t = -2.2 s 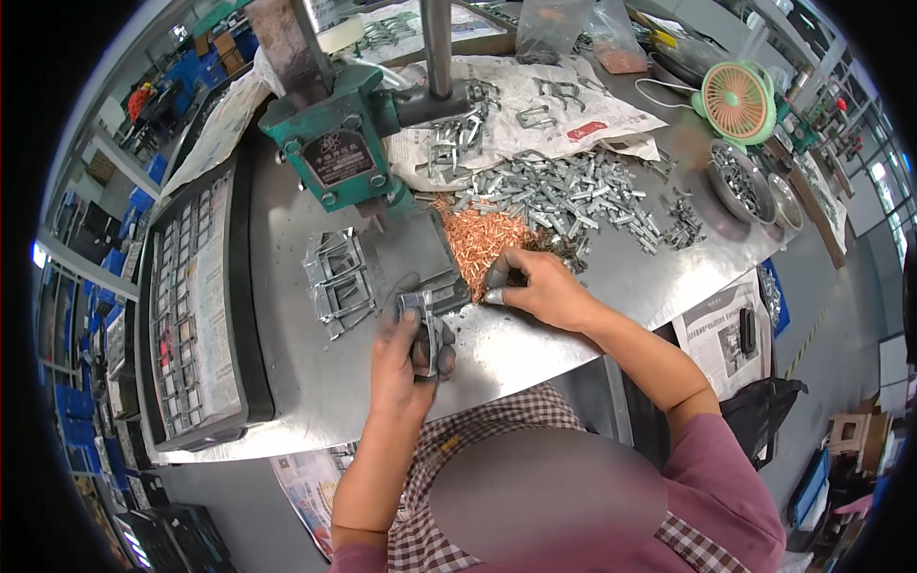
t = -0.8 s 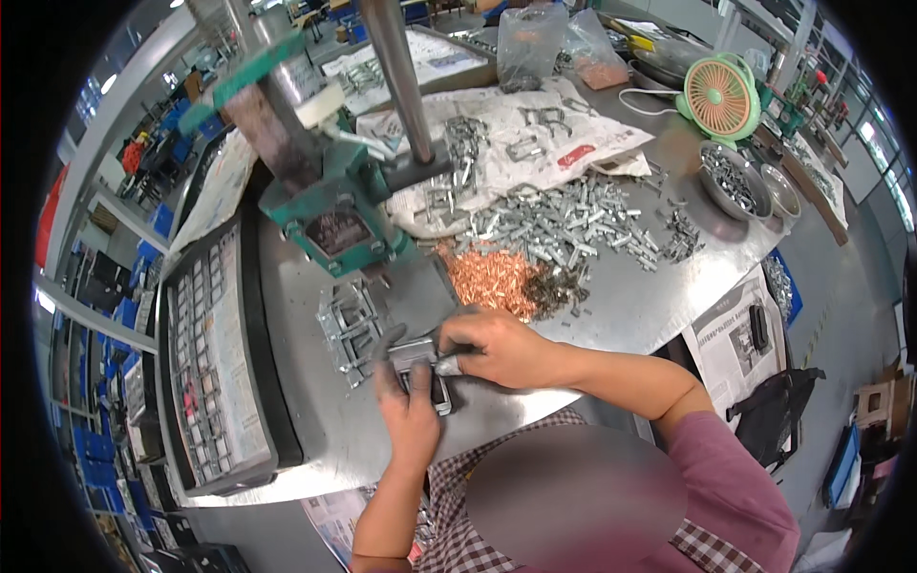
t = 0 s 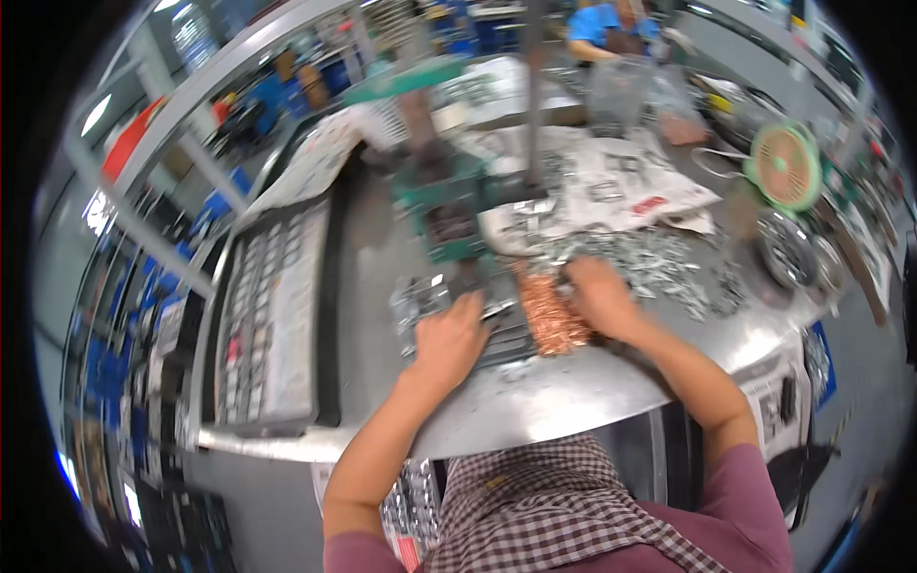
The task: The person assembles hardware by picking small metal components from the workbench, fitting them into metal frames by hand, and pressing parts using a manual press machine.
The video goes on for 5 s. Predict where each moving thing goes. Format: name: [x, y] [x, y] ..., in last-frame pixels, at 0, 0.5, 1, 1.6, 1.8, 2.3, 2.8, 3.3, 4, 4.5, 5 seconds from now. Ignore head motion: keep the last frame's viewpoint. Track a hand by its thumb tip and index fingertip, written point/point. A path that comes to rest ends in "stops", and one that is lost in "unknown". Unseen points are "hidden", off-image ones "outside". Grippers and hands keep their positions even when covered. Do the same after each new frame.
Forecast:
rectangular metal buckle frame: [480, 308] [487, 309] [499, 307] [497, 307] [499, 311] [478, 304] [479, 294] [466, 295] [468, 334] [540, 360] [516, 362]
press lever with red ball knob: [534, 72] [534, 72] [534, 72] [534, 72] [534, 72] [534, 72] [617, 257] [550, 205] [525, 101] stops
left hand: [492, 325]/[478, 296] [504, 319]/[481, 309] [513, 319]/[489, 302] [508, 319]/[487, 302] [510, 320]/[490, 304] [492, 311]/[470, 299] [487, 305]/[470, 290] [484, 312]/[462, 287] [450, 324]/[482, 310] [545, 380]/[531, 346] [524, 388]/[510, 357]
right hand: [570, 293]/[565, 276] [567, 291]/[559, 274] [567, 305]/[559, 296] [517, 298]/[507, 287] [523, 295]/[514, 283] [526, 290]/[516, 258] [735, 156]/[577, 129] [594, 240]/[581, 208] [720, 274]/[724, 264] [592, 367]/[578, 335] [572, 373]/[552, 349]

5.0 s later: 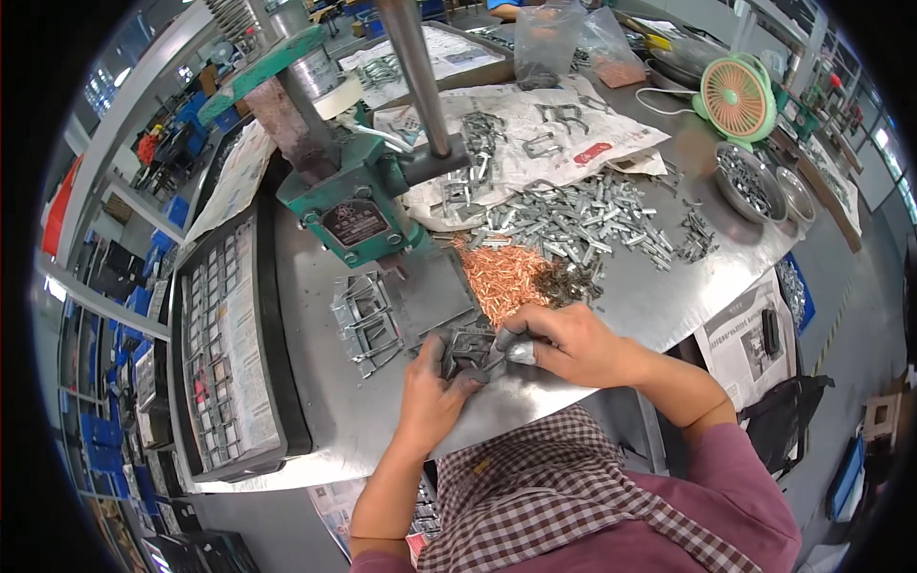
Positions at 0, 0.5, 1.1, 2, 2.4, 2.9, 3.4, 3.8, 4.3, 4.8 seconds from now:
rectangular metal buckle frame: [468, 351] [458, 360] [462, 340] [475, 370] [450, 364] [434, 342] [428, 350] [442, 359] [442, 354] [381, 403]
left hand: [484, 376]/[463, 345] [471, 378]/[447, 351] [450, 336]/[433, 329] [497, 375]/[462, 365] [470, 378]/[438, 349] [451, 357]/[419, 344] [449, 369]/[428, 343] [454, 375]/[437, 360] [447, 368]/[430, 350] [383, 392]/[378, 382]
right hand: [531, 354]/[503, 333] [497, 371]/[479, 350] [488, 359]/[482, 342] [509, 372]/[502, 341] [483, 377]/[464, 336] [458, 351]/[444, 317] [466, 352]/[437, 310] [456, 369]/[435, 335] [448, 361]/[438, 332] [742, 194]/[757, 177]

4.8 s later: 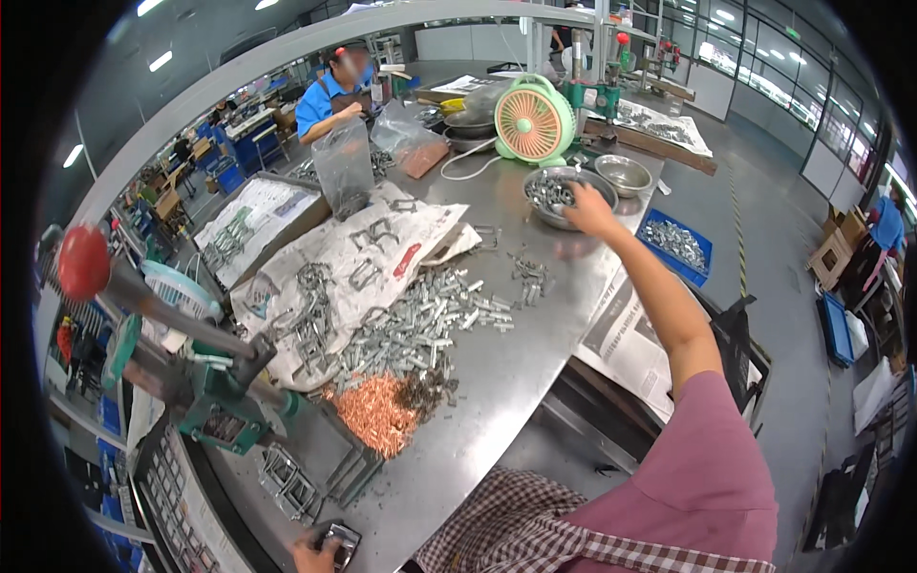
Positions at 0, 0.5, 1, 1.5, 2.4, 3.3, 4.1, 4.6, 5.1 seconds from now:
rectangular metal buckle frame: hidden hidden [296, 505] [279, 502] [387, 498] [396, 470] [392, 464] [390, 461] [388, 479]
left hand: [334, 536]/[328, 530] [349, 549]/[325, 534] [309, 530]/[281, 504] [288, 518]/[277, 503] [384, 504]/[380, 481] [385, 483]/[384, 459] [321, 502]/[314, 478] [362, 480]/[364, 466] [368, 493]/[375, 478]
right hand: [560, 210]/[568, 184] [530, 220]/[530, 189] [565, 185]/[560, 157] [474, 274]/[449, 255] [410, 494]/[393, 475] [402, 432]/[383, 421] [427, 362]/[422, 345] [479, 349]/[469, 337] [482, 366]/[479, 350]

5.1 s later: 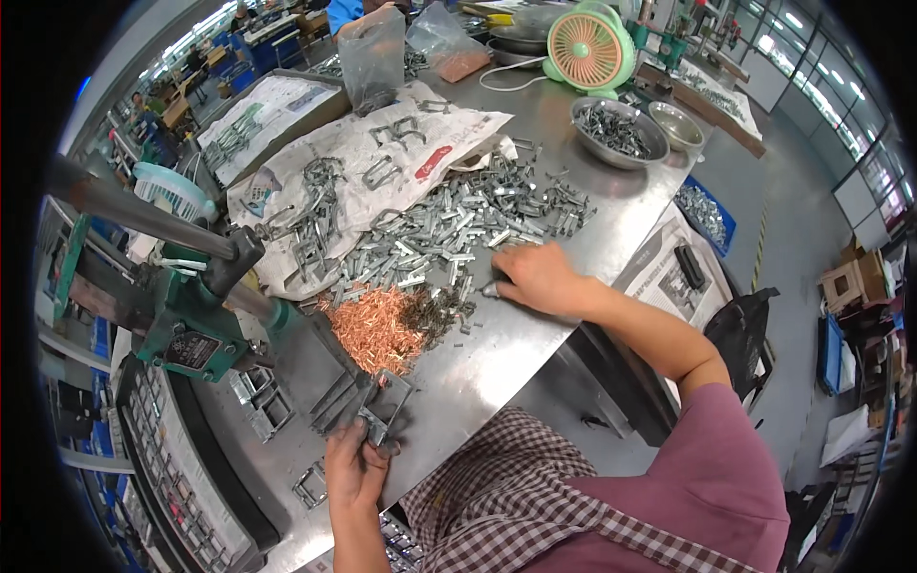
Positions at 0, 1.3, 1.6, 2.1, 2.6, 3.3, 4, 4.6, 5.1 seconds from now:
rectangular metal buckle frame: [383, 405] [444, 420] [450, 423] [420, 394] [402, 404] [382, 419] [421, 462] [338, 433] [351, 431]
left hand: [359, 420]/[368, 403] [399, 400]/[437, 396] [418, 410]/[443, 400] [422, 411]/[419, 387] [405, 398]/[404, 377] [388, 421]/[355, 383] [396, 460]/[404, 425] [323, 409]/[332, 388] [333, 411]/[330, 380]
right hand: [506, 288]/[506, 270] [475, 411]/[431, 396] [475, 416]/[432, 406] [409, 216]/[390, 221] [408, 378]/[375, 389] [415, 428]/[370, 404] [458, 470]/[389, 455] [401, 328]/[387, 320] [387, 351]/[385, 338]

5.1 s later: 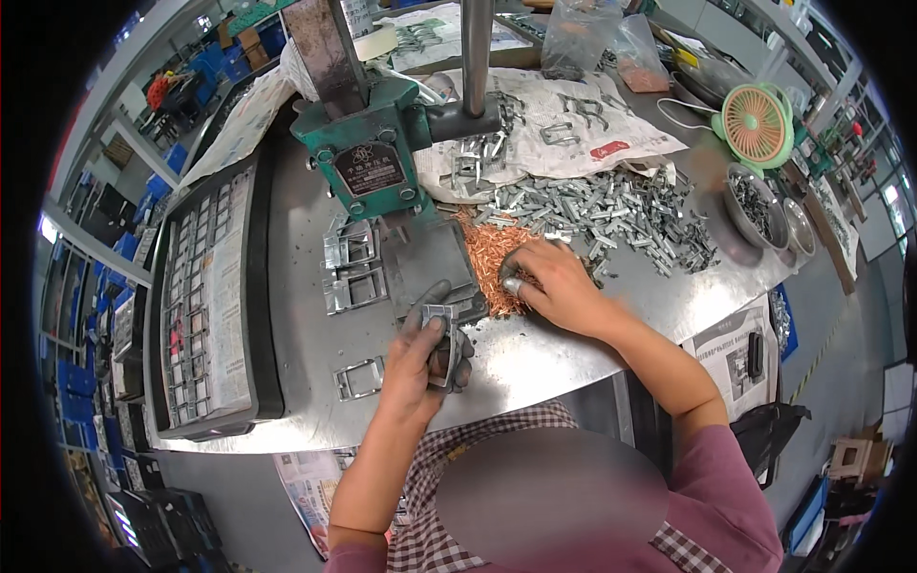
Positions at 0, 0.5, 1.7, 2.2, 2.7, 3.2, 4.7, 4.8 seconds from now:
rectangular metal buckle frame: [440, 344] [442, 335] [426, 271] [434, 270] [413, 257] [411, 253] [475, 335] [473, 340]
press lever with red ball knob: [477, 52] [477, 52] [477, 52] [477, 52] [477, 52] [484, 223] outside outside
left hand: [438, 315]/[441, 287] [440, 310]/[431, 279] [434, 287]/[415, 259] [439, 290]/[423, 264] [431, 271]/[406, 249] [427, 266]/[405, 248] [483, 319]/[482, 318] [487, 321]/[486, 320]
right hand: [513, 287]/[515, 274] [477, 329]/[479, 308] [464, 279]/[445, 251] [452, 274]/[433, 246] [541, 179]/[530, 115] [543, 513]/[493, 405] [647, 300]/[645, 278] [648, 300]/[645, 277]

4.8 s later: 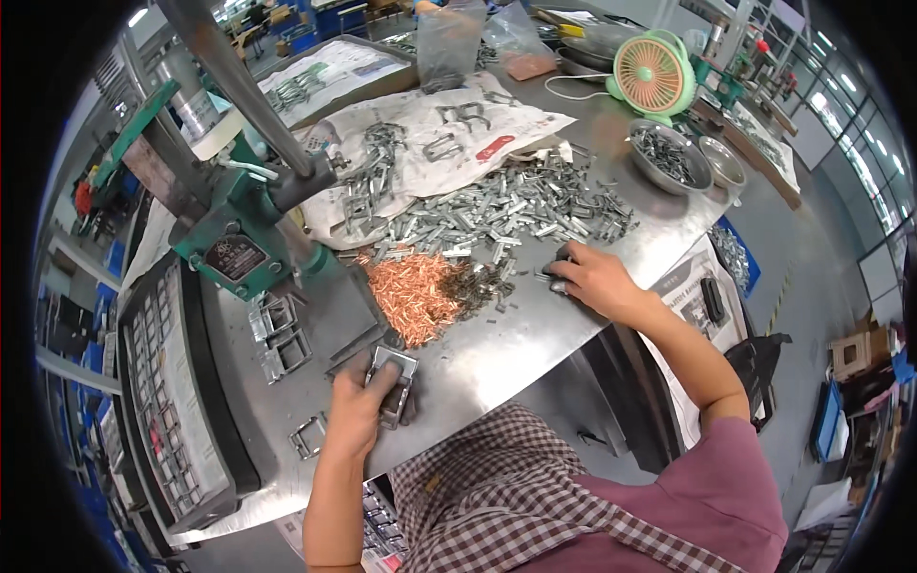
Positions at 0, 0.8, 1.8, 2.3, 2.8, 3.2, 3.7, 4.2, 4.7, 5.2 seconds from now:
rectangular metal buckle frame: [390, 384] [395, 381] [302, 398] [297, 419] stops
rectangular metal buckle frame: [285, 355] [285, 355] [285, 355] [286, 357] [275, 355] [417, 415] [451, 372] [447, 366] [478, 370] [463, 357]
small silver metal strip: hidden hidden hidden hidden hidden hidden hidden hidden [503, 258] [547, 290]
left hand: [396, 364]/[399, 361] [418, 396]/[377, 374] [309, 393]/[292, 386] [278, 387]/[266, 363] [270, 373]/[262, 363] [404, 408]/[400, 392] [423, 335]/[436, 349] [442, 378]/[441, 339] [455, 368]/[468, 351] [447, 361]/[454, 339]
right hand: [567, 290]/[556, 269] [435, 382]/[414, 369] [376, 412]/[348, 373] [447, 312]/[427, 304] [446, 353]/[438, 339] [442, 341]/[431, 329] [465, 331]/[452, 313] [465, 364]/[454, 346] [522, 278]/[511, 265] [564, 288]/[551, 271]

